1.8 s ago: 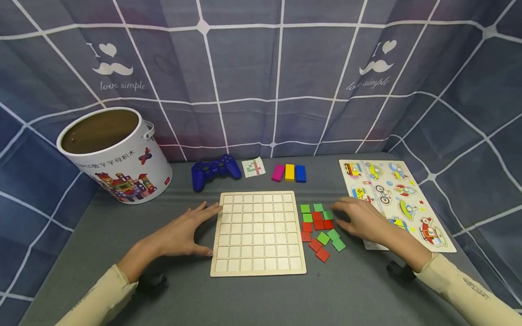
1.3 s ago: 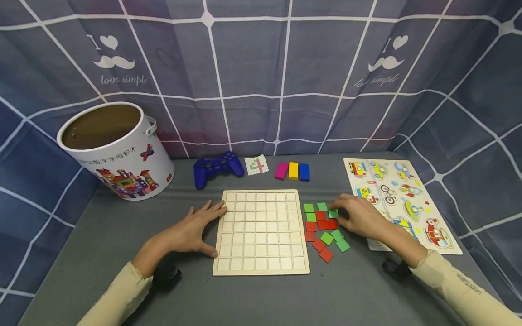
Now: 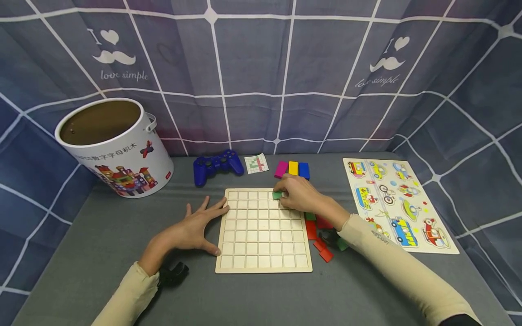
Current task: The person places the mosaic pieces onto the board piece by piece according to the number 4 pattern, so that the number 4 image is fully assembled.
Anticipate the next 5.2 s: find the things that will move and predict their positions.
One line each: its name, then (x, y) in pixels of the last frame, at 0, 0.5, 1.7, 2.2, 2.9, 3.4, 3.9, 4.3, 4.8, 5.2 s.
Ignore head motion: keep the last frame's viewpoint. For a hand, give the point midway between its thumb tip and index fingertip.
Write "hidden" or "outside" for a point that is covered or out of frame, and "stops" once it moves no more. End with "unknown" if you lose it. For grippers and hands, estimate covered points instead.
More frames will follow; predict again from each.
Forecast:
green square mosaic tile: hidden hidden (321, 206) (313, 199) (272, 204) (263, 204) stops
right hand: (277, 196) (271, 196) (322, 208) (312, 202) (271, 205) (261, 207) (278, 204) (302, 207) stops

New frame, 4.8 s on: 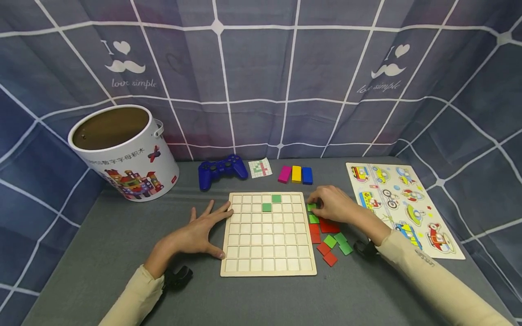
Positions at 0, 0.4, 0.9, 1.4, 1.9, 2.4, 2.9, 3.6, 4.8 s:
light green square mosaic tile: (312, 207) (308, 204) (285, 210) (264, 216) (256, 217) stops
light green square mosaic tile: (330, 241) (330, 241) (330, 241) (330, 241) (330, 241) (330, 241) (331, 241) (332, 242) (288, 234)
right hand: (309, 209) (306, 208) (284, 213) (261, 219) (254, 221) (284, 216) (317, 232) (331, 245) (288, 238)

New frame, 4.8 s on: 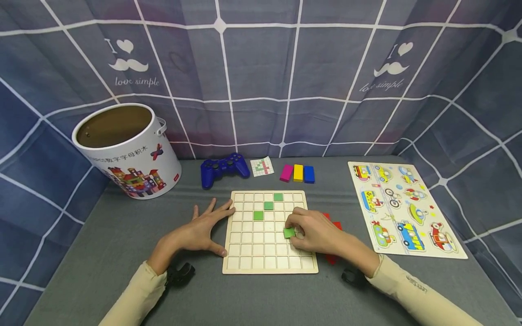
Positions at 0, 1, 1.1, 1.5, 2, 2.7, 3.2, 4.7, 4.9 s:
light green square mosaic tile: (290, 233) (250, 225) stops
green square mosaic tile: (343, 237) (343, 237) (343, 237) (343, 237) hidden hidden (344, 237) (283, 234) (270, 236)
right hand: (289, 236) (250, 229) (248, 229) (244, 230) (275, 224) (327, 227) (344, 241) (283, 238) (270, 239)

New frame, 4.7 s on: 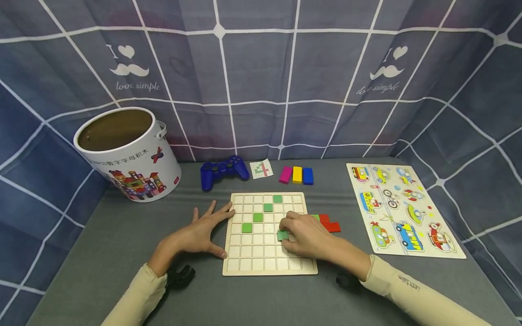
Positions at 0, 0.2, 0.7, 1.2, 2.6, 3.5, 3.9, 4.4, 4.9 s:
green square mosaic tile: (282, 235) (270, 237) (251, 238) (246, 239) stops
light green square mosaic tile: (316, 217) (316, 217) (316, 217) (316, 217) (313, 217) (311, 212) (297, 217) (269, 230) (257, 239)
right hand: (282, 239) (270, 240) (250, 243) (243, 243) (312, 216) (309, 216) (296, 221) (268, 233) (256, 243)

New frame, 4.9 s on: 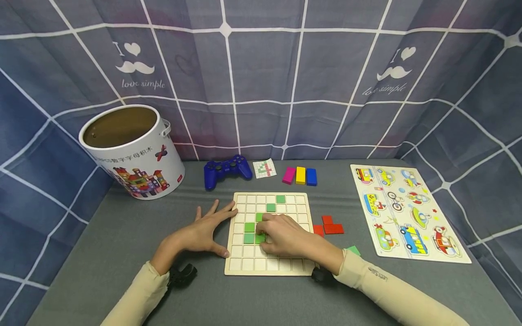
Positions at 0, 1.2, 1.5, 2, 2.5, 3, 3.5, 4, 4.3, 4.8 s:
green square mosaic tile: (354, 250) hidden hidden (354, 252) (353, 250) (335, 246) (299, 241) (277, 239) (273, 239) (272, 239)
right hand: (259, 243) (301, 251) (324, 249) (347, 257) (351, 255) (332, 250) (298, 246) (277, 242) (272, 243) (272, 242)

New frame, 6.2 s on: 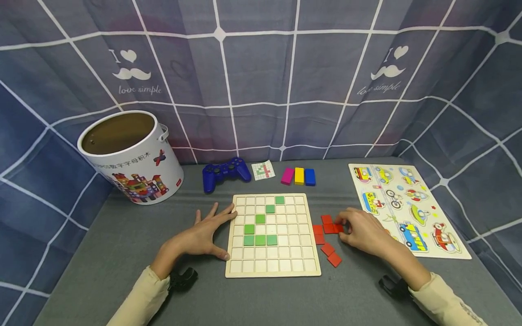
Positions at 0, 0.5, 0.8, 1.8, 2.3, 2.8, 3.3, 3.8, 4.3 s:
red square mosaic tile: (338, 227) (329, 219) (311, 215) (280, 208) stops
red square mosaic tile: (327, 219) hidden hidden hidden hidden hidden (326, 220) (328, 215) (320, 211)
right hand: (339, 232) (328, 223) (310, 219) (279, 211) (279, 212) (307, 212) (324, 217) (326, 219) (317, 215)

